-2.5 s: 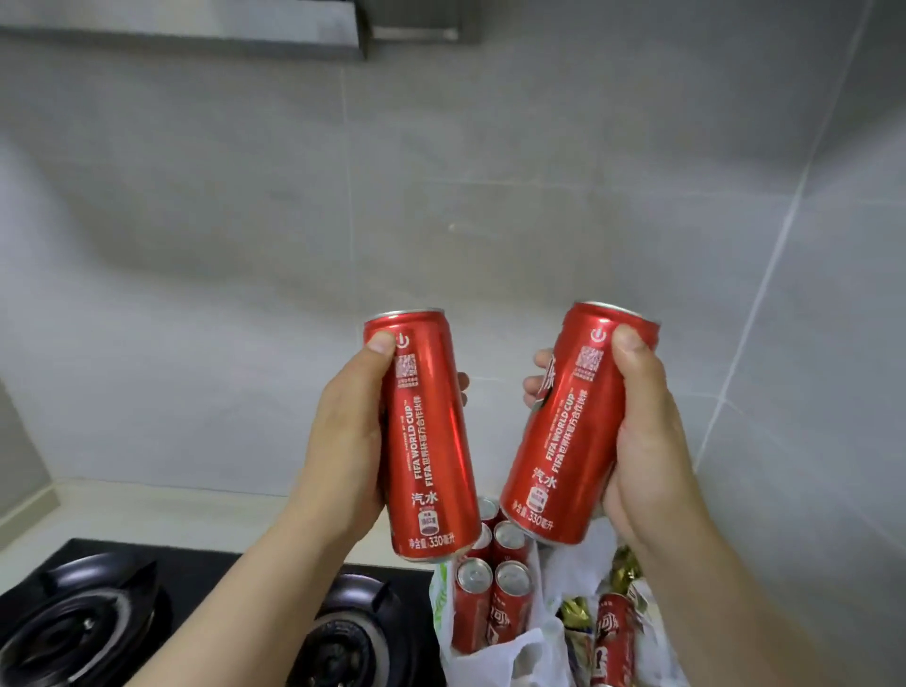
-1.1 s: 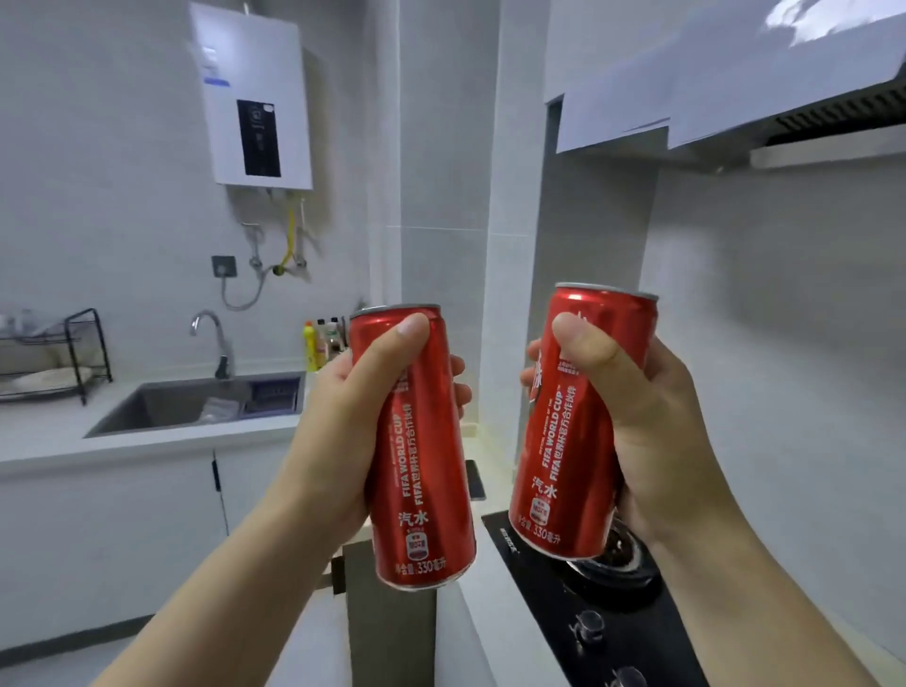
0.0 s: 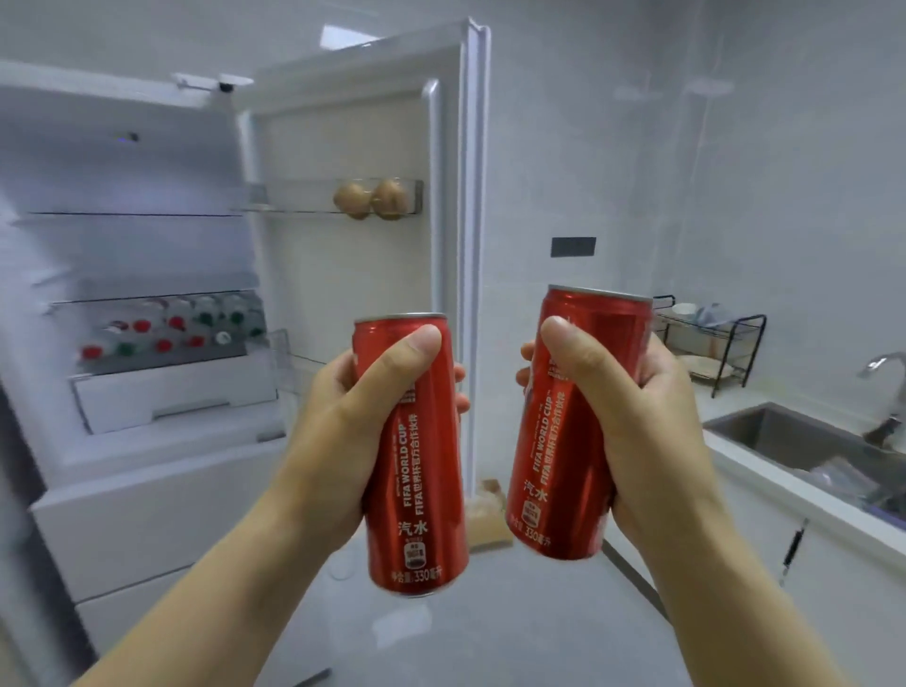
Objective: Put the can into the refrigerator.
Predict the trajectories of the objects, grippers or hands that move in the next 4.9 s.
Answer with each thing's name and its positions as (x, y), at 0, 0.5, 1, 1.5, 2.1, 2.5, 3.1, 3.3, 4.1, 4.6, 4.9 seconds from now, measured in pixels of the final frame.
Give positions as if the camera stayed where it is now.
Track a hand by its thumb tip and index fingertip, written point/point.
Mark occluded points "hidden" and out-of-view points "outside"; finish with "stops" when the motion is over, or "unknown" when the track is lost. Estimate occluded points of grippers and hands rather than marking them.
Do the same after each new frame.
red Coca-Cola can: (411, 453) outside outside outside (16, 316) (29, 291) (95, 268) (112, 266) (127, 258) stops
red Coca-Cola can: (578, 422) (132, 427) outside (42, 337) (113, 304) (105, 282) (159, 263) (170, 263) (191, 260) (199, 258) (217, 257)
left hand: (431, 349)/(448, 360) outside outside outside (18, 269)/(42, 273) (35, 248)/(50, 255) (99, 236)/(102, 242) (117, 233)/(116, 238) (139, 239)/(134, 237) stops
right hand: (544, 338)/(549, 332) (6, 334)/(72, 316) outside outside/(14, 281) (72, 264)/(97, 267) (65, 247)/(96, 250) (134, 235)/(152, 236) (148, 235)/(164, 236) (170, 237)/(185, 236) (179, 254)/(194, 246) (196, 256)/(216, 249)

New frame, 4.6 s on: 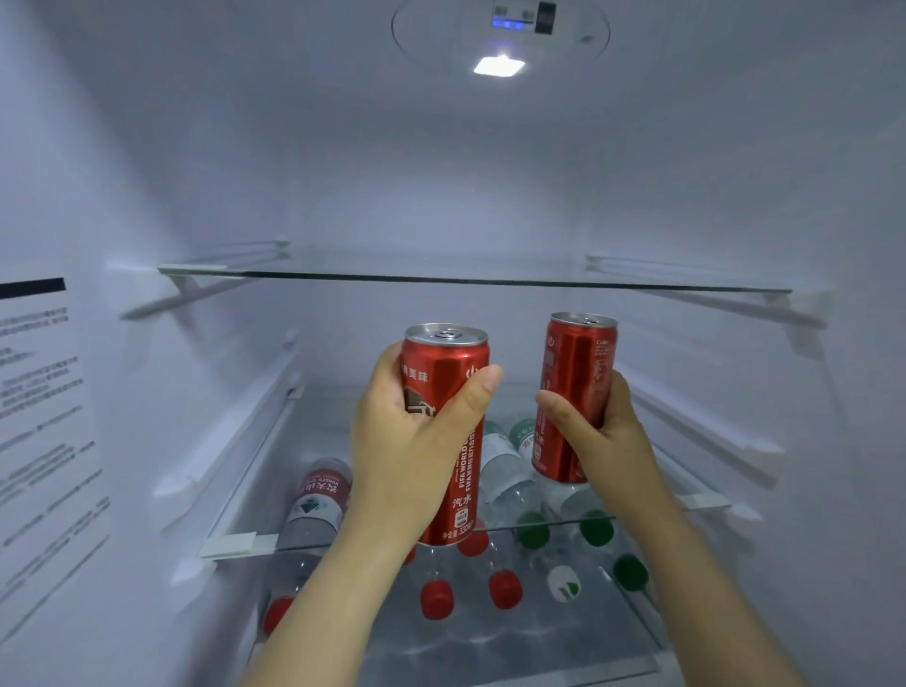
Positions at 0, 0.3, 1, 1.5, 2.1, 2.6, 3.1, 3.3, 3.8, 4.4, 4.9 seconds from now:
red Coca-Cola can: (444, 433) (443, 435) (448, 433) (450, 431) (451, 433) (462, 403) (493, 356) (505, 349) (507, 345) (519, 341) (521, 336)
red Coca-Cola can: (573, 398) (567, 373) (557, 354) (555, 344) (558, 339) stops
left hand: (494, 376)/(461, 357) (495, 376)/(460, 356) (494, 377)/(458, 355) (492, 377)/(457, 355) (491, 377)/(455, 350) (502, 394)/(452, 357) (522, 349)/(463, 347) (511, 378)/(473, 370) (441, 381)/(430, 366) (442, 402)/(432, 385) (444, 401)/(434, 386)
right hand: (537, 391)/(564, 360) (536, 374)/(562, 349) (557, 359)/(588, 353) (527, 387)/(541, 370) (525, 401)/(547, 359) (548, 391)/(549, 381) (550, 389)/(553, 379) (552, 387)/(553, 377) (506, 393)/(491, 356) (511, 397)/(501, 353) (512, 406)/(506, 360)

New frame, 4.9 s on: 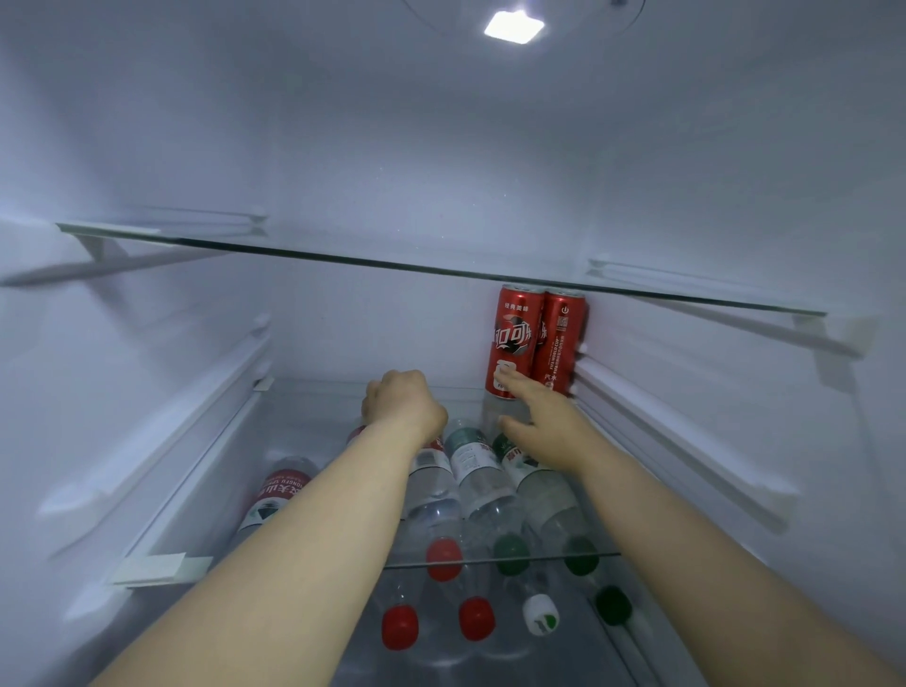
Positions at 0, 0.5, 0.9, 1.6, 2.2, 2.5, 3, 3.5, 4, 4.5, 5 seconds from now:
left hand: (426, 405)/(416, 387) (503, 417)/(487, 390) (659, 503)/(631, 431) unknown
right hand: (499, 416)/(496, 365) (548, 411)/(550, 376) (752, 517)/(737, 427) unknown

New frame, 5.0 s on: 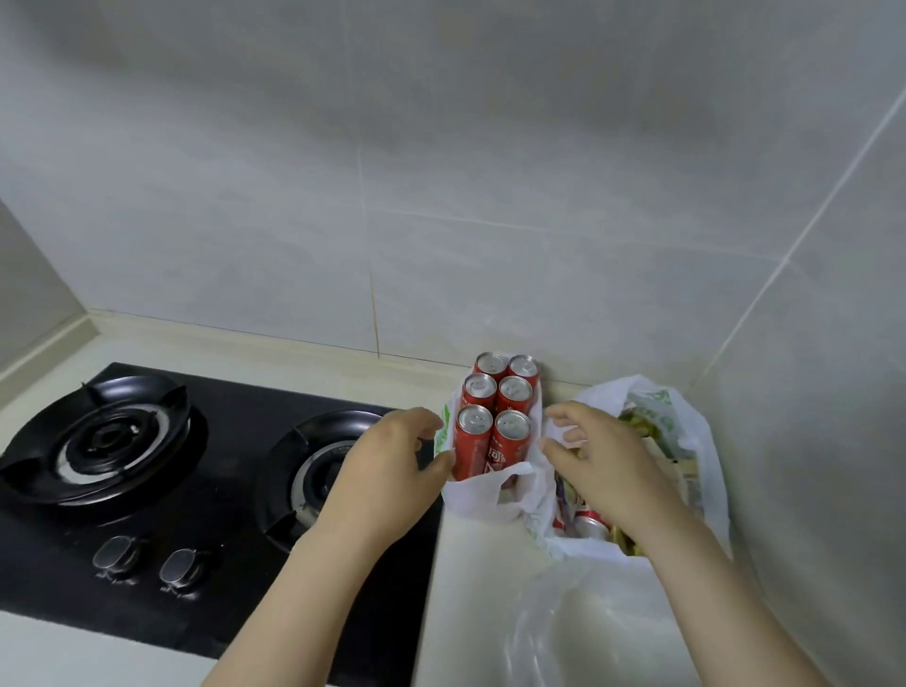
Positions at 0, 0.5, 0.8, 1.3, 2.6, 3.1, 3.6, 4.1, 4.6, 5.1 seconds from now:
red Coca-Cola can: (471, 442) (471, 442) (471, 430) (475, 436) (349, 207) (328, 35) hidden hidden hidden hidden
red Coca-Cola can: (508, 442) (508, 442) (508, 437) (510, 436) (524, 187) outside outside hidden hidden hidden
left hand: (451, 446)/(447, 422) (462, 427)/(460, 398) (477, 438)/(474, 403) (487, 442)/(481, 411) (363, 144)/(370, 117) outside unknown
right hand: (543, 437)/(542, 409) (510, 435)/(518, 402) (505, 447)/(517, 401) (494, 447)/(507, 414) (521, 132)/(558, 86) outside unknown

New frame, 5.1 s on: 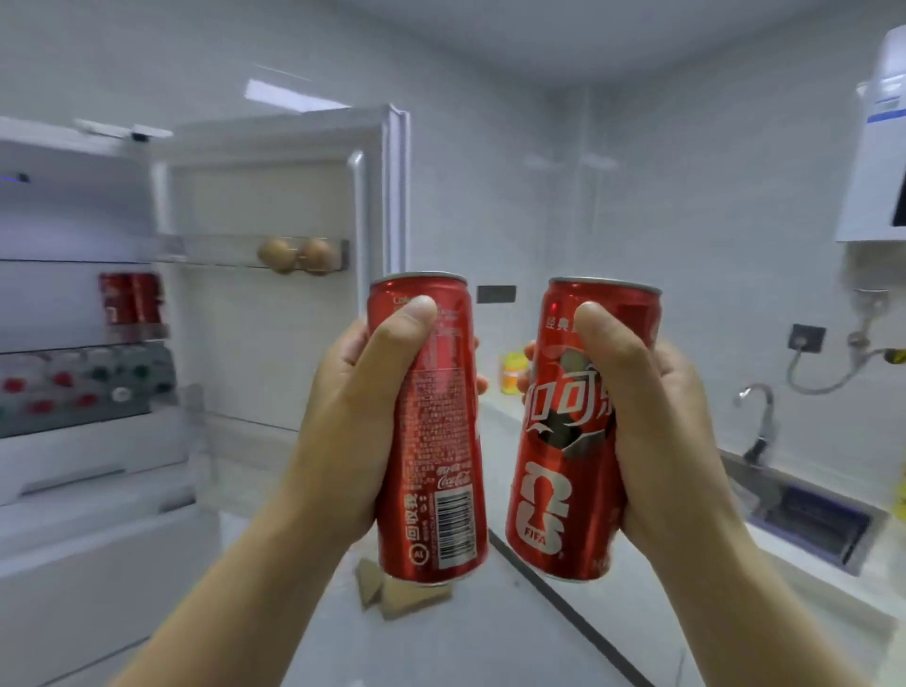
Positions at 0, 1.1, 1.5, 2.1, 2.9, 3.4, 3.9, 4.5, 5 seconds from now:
red Coca-Cola can: (428, 428) outside outside outside outside outside outside outside outside
red Coca-Cola can: (582, 428) outside outside (15, 343) outside (41, 307) (54, 310) (53, 308) (64, 305)
left hand: (430, 319)/(462, 330) outside outside outside outside outside outside (1, 289)/outside outside
right hand: (563, 325)/(548, 330) outside outside outside outside (3, 282)/(22, 273) (20, 288)/(39, 278) (25, 292)/(45, 279) (66, 311)/(79, 305)

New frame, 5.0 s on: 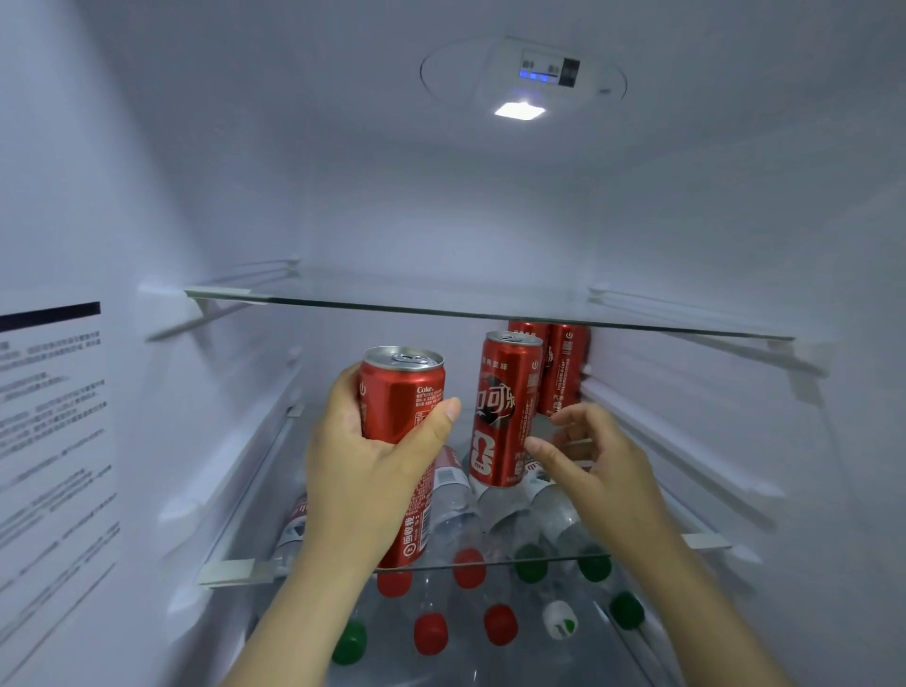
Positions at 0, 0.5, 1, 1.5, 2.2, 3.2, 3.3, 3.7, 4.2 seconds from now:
red Coca-Cola can: (399, 458) (398, 459) (397, 456) (399, 457) (414, 412) (442, 373) (442, 369) stops
red Coca-Cola can: (504, 409) (488, 396) (481, 375) (482, 368) stops
left hand: (457, 406)/(411, 372) (457, 408)/(410, 377) (456, 409)/(405, 364) (455, 412)/(405, 368) (448, 409)/(405, 381) (465, 410)/(458, 378) (459, 404)/(449, 376) (455, 420)/(450, 374) (447, 418)/(442, 383)
right hand: (526, 440)/(545, 423) (476, 441)/(474, 421) (462, 429)/(457, 386) (469, 435)/(478, 380) (495, 418)/(485, 406) stops

